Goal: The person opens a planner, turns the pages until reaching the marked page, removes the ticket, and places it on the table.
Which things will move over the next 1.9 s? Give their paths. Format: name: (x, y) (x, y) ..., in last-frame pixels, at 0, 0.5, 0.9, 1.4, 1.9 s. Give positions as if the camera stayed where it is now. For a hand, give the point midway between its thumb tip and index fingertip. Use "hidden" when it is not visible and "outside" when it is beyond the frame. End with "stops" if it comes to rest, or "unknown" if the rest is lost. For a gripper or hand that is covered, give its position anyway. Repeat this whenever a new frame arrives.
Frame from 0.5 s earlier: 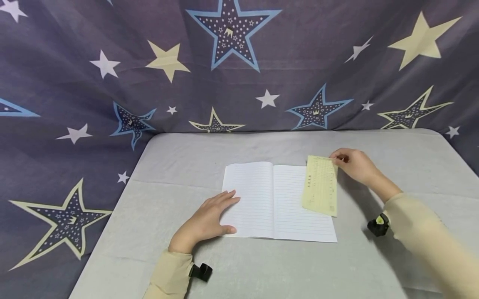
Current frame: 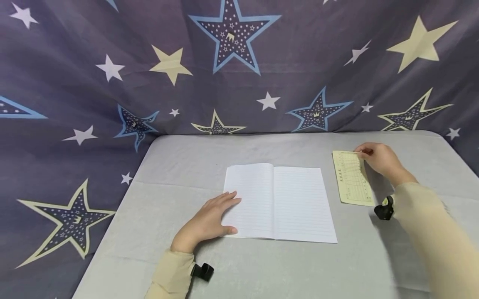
left hand: (233, 214) (230, 210) (230, 206) (227, 203) (228, 190)
right hand: (351, 153) (348, 150) (331, 177) (323, 212) (323, 215)

